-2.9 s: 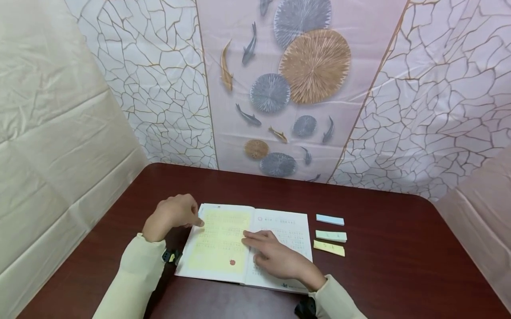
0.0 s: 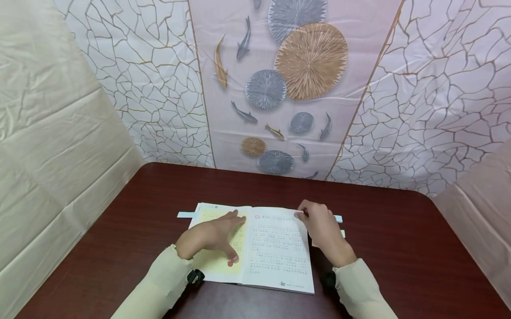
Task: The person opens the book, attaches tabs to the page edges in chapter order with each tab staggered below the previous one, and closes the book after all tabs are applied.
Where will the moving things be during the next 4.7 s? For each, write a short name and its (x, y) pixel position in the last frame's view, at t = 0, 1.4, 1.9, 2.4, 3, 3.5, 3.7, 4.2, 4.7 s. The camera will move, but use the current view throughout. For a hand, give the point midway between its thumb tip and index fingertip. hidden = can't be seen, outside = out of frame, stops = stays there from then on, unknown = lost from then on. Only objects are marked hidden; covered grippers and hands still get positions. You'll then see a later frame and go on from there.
left hand: (247, 238) (251, 242) (249, 238) (233, 192) (207, 214) (208, 206) (225, 212) (251, 236) (252, 238)
right hand: (301, 213) (295, 216) (292, 206) (250, 234) (246, 253) (244, 255) (248, 251) (253, 252) (257, 243)

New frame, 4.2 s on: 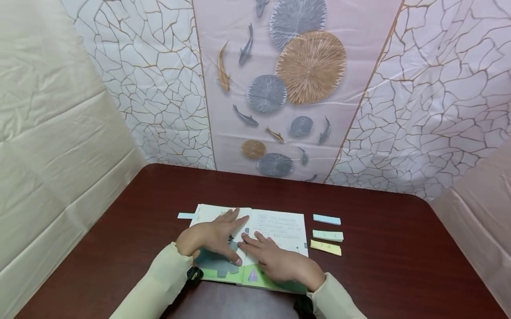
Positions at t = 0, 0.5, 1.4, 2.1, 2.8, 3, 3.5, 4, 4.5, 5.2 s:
left hand: (251, 236) (252, 238) (252, 239) (255, 236) (245, 215) (221, 218) (203, 234) (226, 224) (244, 241) (242, 248)
right hand: (253, 253) (257, 243) (292, 219) (297, 201) (258, 235) (265, 236) (288, 227) (291, 224) (291, 226) (293, 213)

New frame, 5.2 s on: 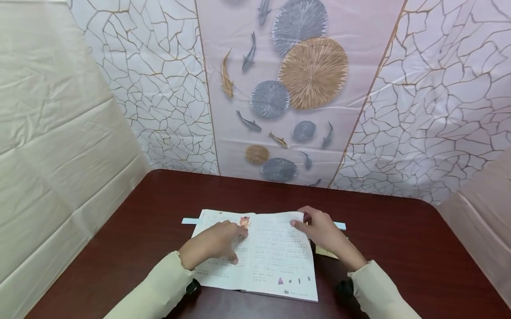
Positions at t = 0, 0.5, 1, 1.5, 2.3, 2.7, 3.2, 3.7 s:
left hand: (246, 253) (249, 250) (260, 252) (253, 225) (204, 241) (212, 235) (249, 243) (250, 248)
right hand: (297, 217) (292, 226) (272, 225) (261, 234) (250, 258) (255, 258) (261, 257) (264, 250)

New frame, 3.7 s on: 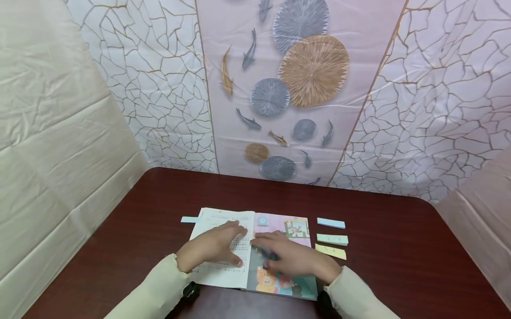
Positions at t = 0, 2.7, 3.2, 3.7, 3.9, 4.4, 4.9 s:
left hand: (250, 246) (256, 226) (229, 217) (205, 232) (208, 232) (237, 237) (251, 249)
right hand: (264, 249) (267, 238) (250, 259) (250, 261) (249, 262) (255, 257) (257, 260)

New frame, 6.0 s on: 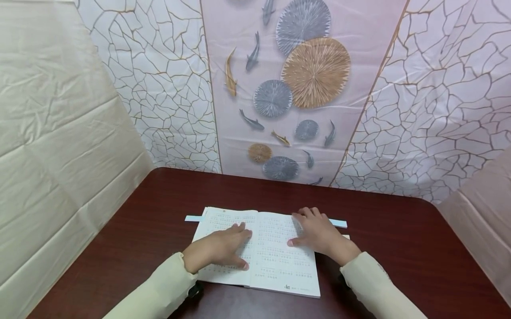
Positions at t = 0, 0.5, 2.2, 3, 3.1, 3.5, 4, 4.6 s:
right hand: (294, 227) (295, 221) (282, 223) (258, 246) (257, 247) (254, 248) (253, 252) (259, 255)

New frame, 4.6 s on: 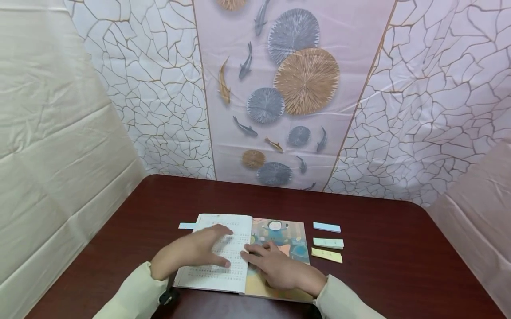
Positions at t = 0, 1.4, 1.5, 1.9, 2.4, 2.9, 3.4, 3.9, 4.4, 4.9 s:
green sticky tab pad: (328, 243) (328, 243) (328, 243) (327, 241) (327, 239) (320, 243) (319, 237) (283, 249) (275, 261) (275, 261)
right hand: (254, 260) (303, 235) (313, 235) (326, 241) (327, 240) (319, 244) (318, 238) (287, 248) (278, 262) (285, 262)

